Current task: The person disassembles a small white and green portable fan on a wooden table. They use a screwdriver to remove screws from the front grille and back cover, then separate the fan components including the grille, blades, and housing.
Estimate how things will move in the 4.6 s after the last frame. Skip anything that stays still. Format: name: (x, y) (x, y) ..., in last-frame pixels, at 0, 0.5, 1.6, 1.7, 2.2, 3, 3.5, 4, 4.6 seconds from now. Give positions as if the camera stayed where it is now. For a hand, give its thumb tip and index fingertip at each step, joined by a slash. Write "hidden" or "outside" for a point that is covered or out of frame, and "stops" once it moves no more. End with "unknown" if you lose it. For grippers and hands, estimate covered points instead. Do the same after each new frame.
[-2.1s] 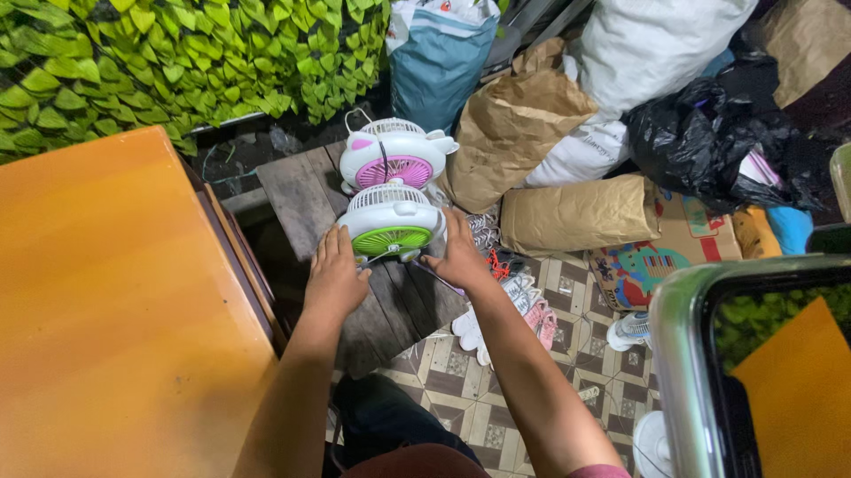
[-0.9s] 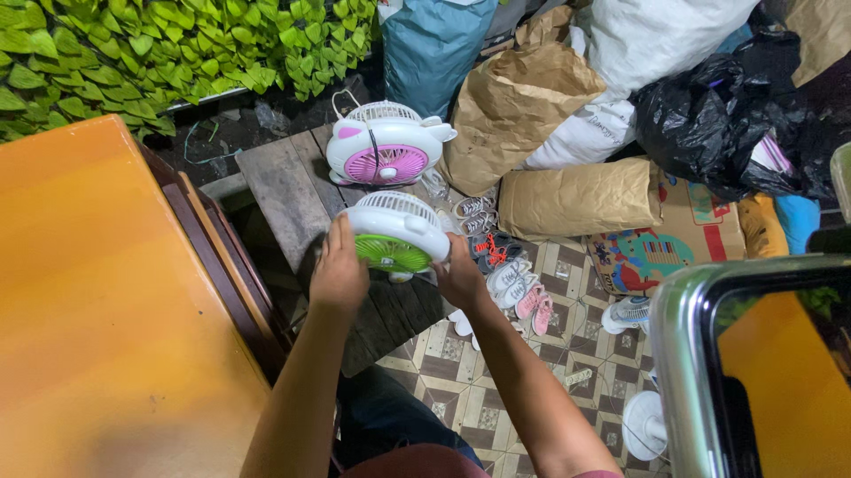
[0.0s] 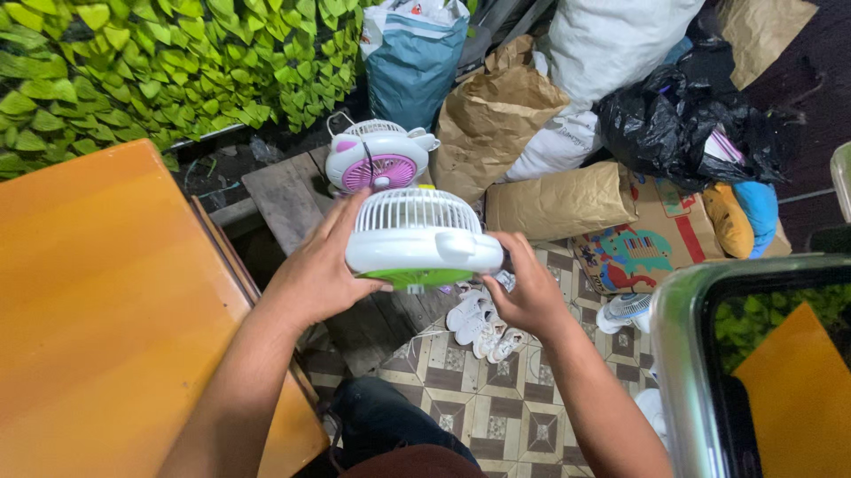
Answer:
white portable fan with yellow duck feet: (422, 242) (408, 280) (215, 226) (156, 226) (199, 334) outside outside outside hidden
round green fan grille: (416, 278) (410, 314) (252, 252) (200, 251) (214, 344) outside outside outside hidden
small white fan knob: (415, 288) (412, 326) (275, 272) (230, 273) (228, 353) outside outside outside hidden
thin purple strap: hidden hidden (388, 308) (411, 323) hidden hidden hidden hidden hidden
left hand: (383, 293)/(358, 190) (378, 320)/(345, 238) (164, 306)/(128, 286) (111, 319)/(72, 299) (127, 408)/(125, 389) outside outside unknown
right hand: (480, 278)/(488, 236) (477, 300)/(490, 249) (408, 370)/(408, 374) (431, 353)/(427, 362) (432, 289)/(411, 302) (196, 470)/(185, 422) outside outside outside

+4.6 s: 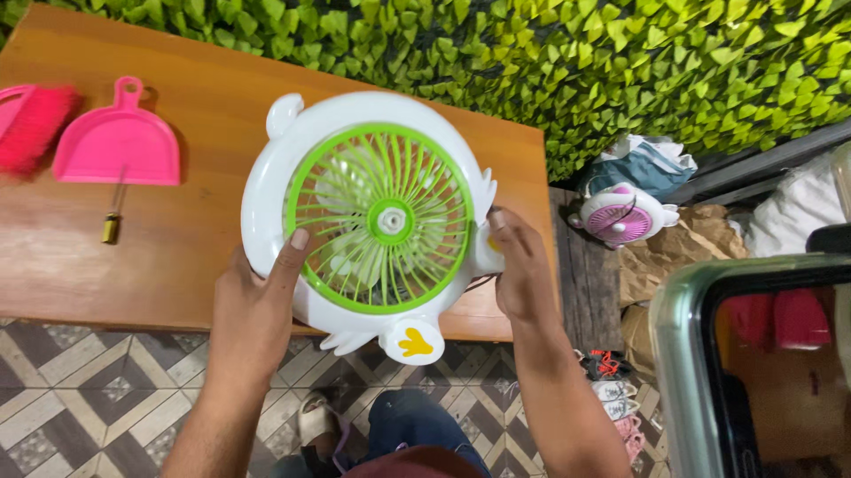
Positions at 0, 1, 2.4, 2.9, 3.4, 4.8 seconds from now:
white portable fan with yellow duck feet: (367, 219) (288, 116) (288, 214) (285, 205) (294, 189) (260, 199)
round green fan grille: (380, 219) (306, 122) (297, 212) (291, 204) (302, 187) (269, 201)
small white fan knob: (392, 220) (292, 104) (274, 183) (254, 162) (265, 148) (222, 153)
left hand: (300, 239)/(295, 245) (205, 134)/(201, 134) (241, 227)/(258, 235) (243, 227)/(257, 235) (258, 213)/(271, 222) (213, 221)/(231, 235)
right hand: (496, 220)/(472, 213) (407, 110)/(390, 107) (377, 177)/(368, 183) (391, 207)/(386, 208) (400, 208)/(430, 187) (288, 233)/(334, 214)

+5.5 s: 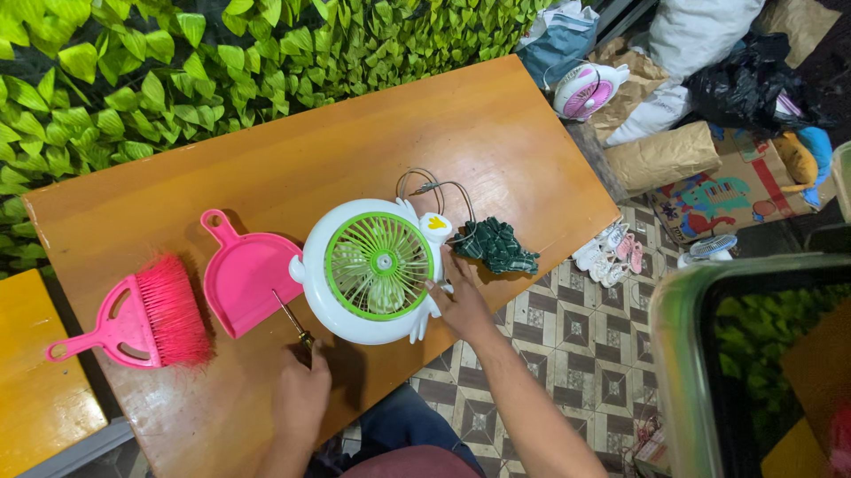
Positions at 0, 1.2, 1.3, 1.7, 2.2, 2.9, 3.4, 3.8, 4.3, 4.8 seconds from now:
yellow and black screwdriver: (300, 332) (444, 339) (491, 306) (521, 264) (449, 283) (421, 285) (398, 257) (390, 263) (400, 257) (400, 255)
left hand: (319, 343)/(306, 354) (445, 356)/(421, 345) (419, 307)/(404, 292) (401, 294)/(375, 254) (397, 313)/(372, 276) (395, 314)/(375, 278) (397, 308)/(377, 270) (396, 304)/(375, 267) (387, 279)/(383, 261) (385, 276)/(381, 259)
right hand: (427, 284)/(443, 245) (435, 335)/(436, 304) (469, 293)/(470, 281) (539, 264)/(519, 261) (437, 289)/(435, 288) (414, 291)/(416, 287) (401, 248)/(420, 243) (403, 267)/(406, 250) (398, 255)/(412, 241) (406, 263)/(402, 237)

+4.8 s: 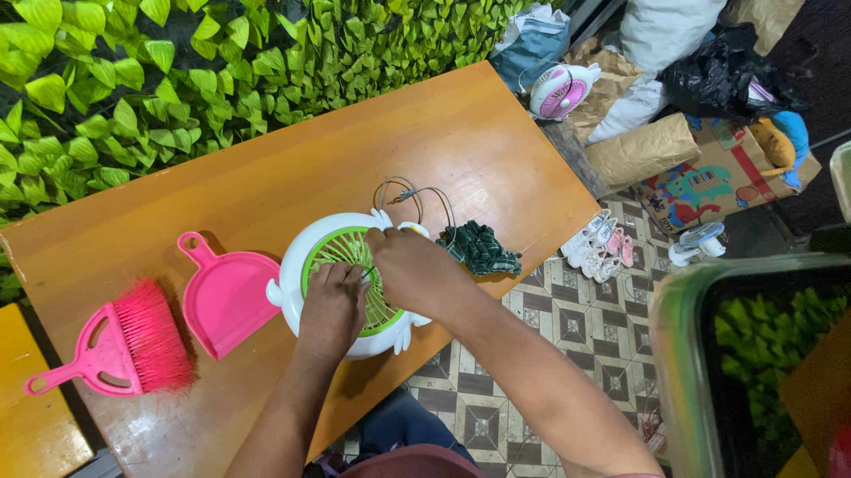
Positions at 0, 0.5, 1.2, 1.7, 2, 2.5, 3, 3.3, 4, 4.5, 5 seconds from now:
yellow and black screwdriver: (371, 270) (369, 270) (377, 266) (375, 271) (374, 272) (375, 270) (379, 257) (394, 243) (417, 249) (271, 367) (243, 323)
small white fan knob: (364, 278) (364, 276) (365, 275) (365, 275) (365, 275) (365, 275) (366, 267) (366, 265) (354, 271) (215, 335) (196, 337)
left hand: (367, 289)/(362, 271) (365, 289)/(361, 269) (345, 286)/(323, 252) (319, 298)/(289, 261) (306, 289)/(290, 257) (317, 294)/(289, 260) (373, 286)/(360, 253) (366, 274)/(362, 258) (354, 282)/(345, 266) (223, 339)/(208, 325) (208, 343)/(194, 328)
right hand: (385, 274)/(379, 249) (374, 270)/(382, 252) (382, 259)/(395, 244) (381, 264)/(384, 236) (382, 260)/(394, 244) (384, 256)/(394, 243) (386, 262)/(388, 237) (389, 250)/(398, 243) (434, 239)/(432, 248) (271, 361)/(261, 360) (247, 342)/(239, 328)

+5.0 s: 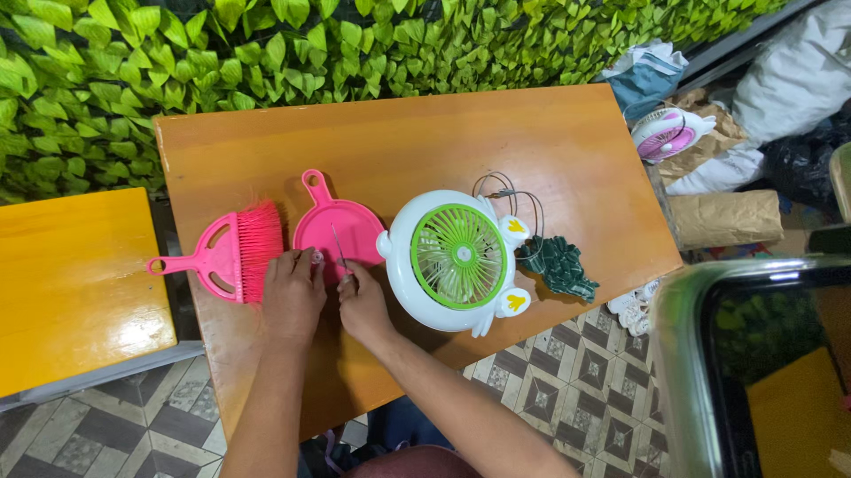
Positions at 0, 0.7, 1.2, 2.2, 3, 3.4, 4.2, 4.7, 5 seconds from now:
yellow and black screwdriver: (343, 260) (324, 270) (310, 275) (483, 339) (515, 268) (513, 271) (384, 287) (336, 256) (331, 257)
small white fan knob: (316, 258) (298, 253) (288, 255) hidden (286, 253) stops
small white plastic ring: (464, 254) (464, 254) (464, 254) (464, 254) hidden hidden (347, 257) hidden hidden
left hand: (318, 267)/(310, 250) (303, 262)/(292, 247) (293, 266)/(282, 251) (333, 259)/(315, 235) (465, 261)/(464, 249) (471, 264)/(462, 240) (350, 264)/(329, 248) (315, 261)/(311, 255) (317, 264)/(314, 251)
right hand: (343, 279)/(337, 265) (330, 276)/(325, 251) (317, 283)/(314, 255) (484, 322)/(475, 308) (511, 264)/(509, 260) (509, 269)/(506, 267) (380, 292)/(378, 284) (340, 275)/(334, 262) (339, 276)/(335, 260)

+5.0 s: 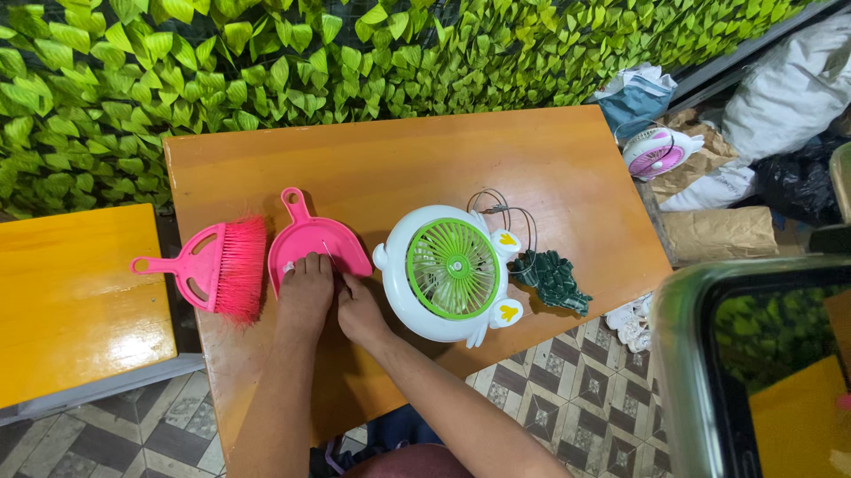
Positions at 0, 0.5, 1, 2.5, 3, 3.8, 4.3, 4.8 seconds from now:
white portable fan with yellow duck feet: (445, 272) (445, 272) (449, 270) (448, 268) (439, 271) (439, 269) (440, 263) (436, 255)
round green fan grille: (452, 268) (452, 268) (461, 266) (572, 298) (543, 299) (551, 282) stops
yellow and black screwdriver: (335, 271) (353, 288) (513, 276) (599, 326) (558, 323) (557, 312) (584, 297) (533, 228)
left hand: (321, 278)/(318, 264) (329, 280)/(317, 244) (450, 284)/(447, 258) (476, 318)/(466, 281) (471, 343)/(455, 297) (460, 325)/(446, 290) (420, 281)/(396, 249) (405, 252)/(405, 217)
right hand: (342, 290)/(339, 274) (355, 301)/(348, 285) (504, 280)/(506, 268) (584, 327)/(593, 315) (548, 324)/(555, 313) (553, 312)/(556, 303) (589, 282)/(587, 277) (529, 226)/(519, 233)

